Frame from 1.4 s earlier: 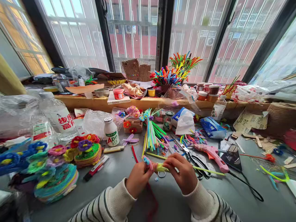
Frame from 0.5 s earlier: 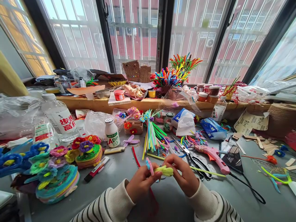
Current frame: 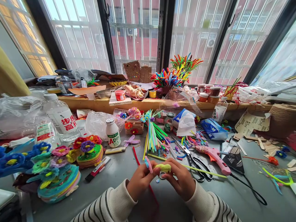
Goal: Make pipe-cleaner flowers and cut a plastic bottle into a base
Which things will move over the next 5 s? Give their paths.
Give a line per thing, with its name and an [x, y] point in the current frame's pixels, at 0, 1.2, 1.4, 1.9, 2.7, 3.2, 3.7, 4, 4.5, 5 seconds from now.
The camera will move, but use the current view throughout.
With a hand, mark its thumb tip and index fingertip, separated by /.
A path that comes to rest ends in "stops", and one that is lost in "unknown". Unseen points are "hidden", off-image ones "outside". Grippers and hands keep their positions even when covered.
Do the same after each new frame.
pink and blue pipe-cleaner piece: [148, 164] [146, 163] [147, 164] [147, 163] [152, 169] [154, 178] [155, 189] [142, 159] [144, 162] [144, 162]
yellow pipe cleaner: [163, 168] [162, 163] [162, 164] [162, 165] [159, 169] [159, 169] [169, 184] [157, 162] [154, 165] [158, 171]
left hand: [161, 169]/[158, 177] [160, 167]/[161, 176] [161, 168]/[160, 174] [160, 168]/[162, 168] [162, 174]/[164, 179] [160, 175]/[158, 177] [161, 181]/[166, 180] [158, 166]/[155, 154] [159, 168]/[158, 170] [159, 168]/[157, 173]
right hand: [163, 176]/[160, 171] [164, 172]/[160, 177] [163, 171]/[161, 179] [162, 175]/[162, 179] [164, 170]/[162, 171] [162, 171]/[162, 182] [167, 177]/[167, 188] [165, 169]/[163, 171] [164, 173]/[159, 173] [163, 174]/[162, 180]

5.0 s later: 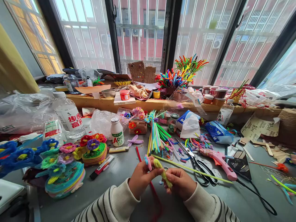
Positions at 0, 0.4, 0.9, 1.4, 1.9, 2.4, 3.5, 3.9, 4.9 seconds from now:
pink and blue pipe-cleaner piece: [148, 162] [149, 164] [154, 166] [154, 169] [155, 170] [149, 162] [156, 173] [152, 167] [152, 164]
yellow pipe cleaner: [162, 173] [164, 179] [161, 178] [166, 171] [165, 171] [167, 166] [171, 184] [170, 177] [165, 169]
left hand: [163, 170]/[161, 175] [165, 174]/[162, 179] [166, 170]/[165, 183] [168, 177]/[167, 189] [169, 177]/[166, 189] [162, 165]/[163, 173] [171, 191]/[167, 195] [168, 180]/[166, 187] [168, 173]/[166, 178]
right hand: [167, 176]/[166, 182] [167, 183]/[166, 187] [168, 171]/[165, 171] [171, 167]/[170, 171] [171, 166]/[171, 173] [175, 166]/[170, 164] [171, 172]/[177, 186] [175, 170]/[174, 185] [170, 166]/[170, 172]

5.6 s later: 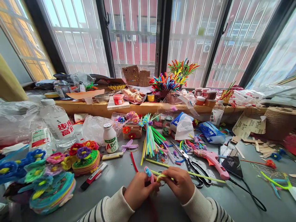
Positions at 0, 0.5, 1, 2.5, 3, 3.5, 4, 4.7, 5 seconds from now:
pink and blue pipe-cleaner piece: [149, 173] [150, 172] [143, 165] [143, 161] [139, 157] [139, 158] [134, 157] [130, 154] [134, 158]
yellow pipe cleaner: [160, 177] [159, 178] [155, 168] [128, 154] stops
yellow pipe cleaner: [185, 171] [185, 171] [185, 171] [185, 171] [185, 171] [181, 168] [172, 164] [170, 159] [175, 162]
left hand: [163, 183]/[160, 188] [163, 180]/[157, 186] [156, 171]/[155, 174] [154, 169]/[157, 172] [146, 163]/[146, 168] [146, 164]/[149, 164] [147, 159]/[147, 160] [144, 156]/[145, 156] [148, 163]/[150, 163]
right hand: [162, 177]/[161, 180] [163, 177]/[158, 178] [166, 176]/[160, 166] [167, 172]/[167, 175] [175, 163]/[175, 163] [178, 164]/[176, 166] [177, 162]/[173, 163] [179, 154]/[175, 159] [191, 150]/[186, 149]

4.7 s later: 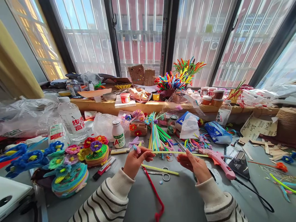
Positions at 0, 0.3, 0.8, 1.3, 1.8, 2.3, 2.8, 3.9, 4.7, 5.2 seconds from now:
pink and blue pipe-cleaner piece: [137, 149] [141, 153] [152, 161] [151, 161] [141, 152] [140, 151] [140, 152] [136, 149] [139, 151] [158, 168]
yellow pipe cleaner: [178, 153] [183, 155] [188, 155] [188, 152] [185, 164] [180, 162] [169, 165] [164, 159] [163, 160] [164, 165]
left hand: [151, 152]/[151, 152] [155, 158]/[156, 159] [164, 172]/[168, 169] [162, 168]/[161, 172] [155, 157]/[152, 159] [154, 157]/[152, 149] [154, 158]/[153, 153] [151, 153]/[149, 155] [152, 154]/[150, 155] [161, 166]/[168, 160]
right hand: [184, 152]/[179, 156] [196, 148]/[191, 147] [197, 149]/[193, 146] [195, 150]/[191, 149] [188, 151]/[186, 151] [180, 160]/[174, 158] [180, 165]/[171, 161] [175, 163]/[176, 168] [175, 162]/[178, 173] [169, 166]/[172, 174]

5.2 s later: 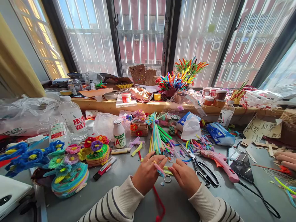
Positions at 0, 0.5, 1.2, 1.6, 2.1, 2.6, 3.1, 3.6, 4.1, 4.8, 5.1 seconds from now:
pink and blue pipe-cleaner piece: [159, 170] [152, 161] [157, 166] [157, 166] [155, 170] [151, 162] [154, 167] [151, 160] [152, 162] [154, 167] [154, 167]
yellow pipe cleaner: [166, 166] [170, 159] [171, 168] [171, 169] [166, 179] [162, 163] [167, 171] [164, 171] [162, 177] [162, 179] [162, 179]
left hand: [163, 167]/[169, 162] [158, 164]/[162, 168] [169, 176]/[170, 183] [169, 177]/[171, 183] [167, 185]/[167, 191] [164, 170]/[163, 176] [166, 185]/[169, 184] [165, 174]/[162, 173] [165, 179]/[166, 173] [166, 180]/[165, 185] [166, 180]/[164, 184]
right hand: [171, 167]/[173, 175] [180, 158]/[176, 150] [178, 160]/[173, 163] [179, 159]/[175, 160] [182, 156]/[177, 156] [177, 167]/[172, 156] [174, 168]/[169, 164] [167, 166]/[169, 172] stops

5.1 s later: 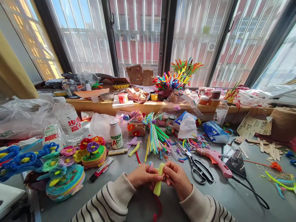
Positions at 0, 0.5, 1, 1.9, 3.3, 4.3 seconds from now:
pink and blue pipe-cleaner piece: [151, 166] [152, 167] [153, 170] [149, 161] [150, 163] [135, 152]
yellow pipe cleaner: [159, 178] [159, 176] [158, 181] [163, 165] [161, 171] [148, 151]
yellow pipe cleaner: [163, 171] [163, 171] [163, 171] [163, 171] hidden [170, 142]
left hand: [163, 178]/[161, 183] [162, 177]/[161, 185] [161, 178]/[161, 189] [163, 172]/[164, 173] [165, 175]/[165, 179] [151, 153]/[149, 149]
right hand: [164, 166]/[165, 171] [166, 170]/[160, 162] [164, 169]/[161, 175] [165, 165]/[163, 167] [165, 165]/[166, 167] [179, 158]/[175, 154]

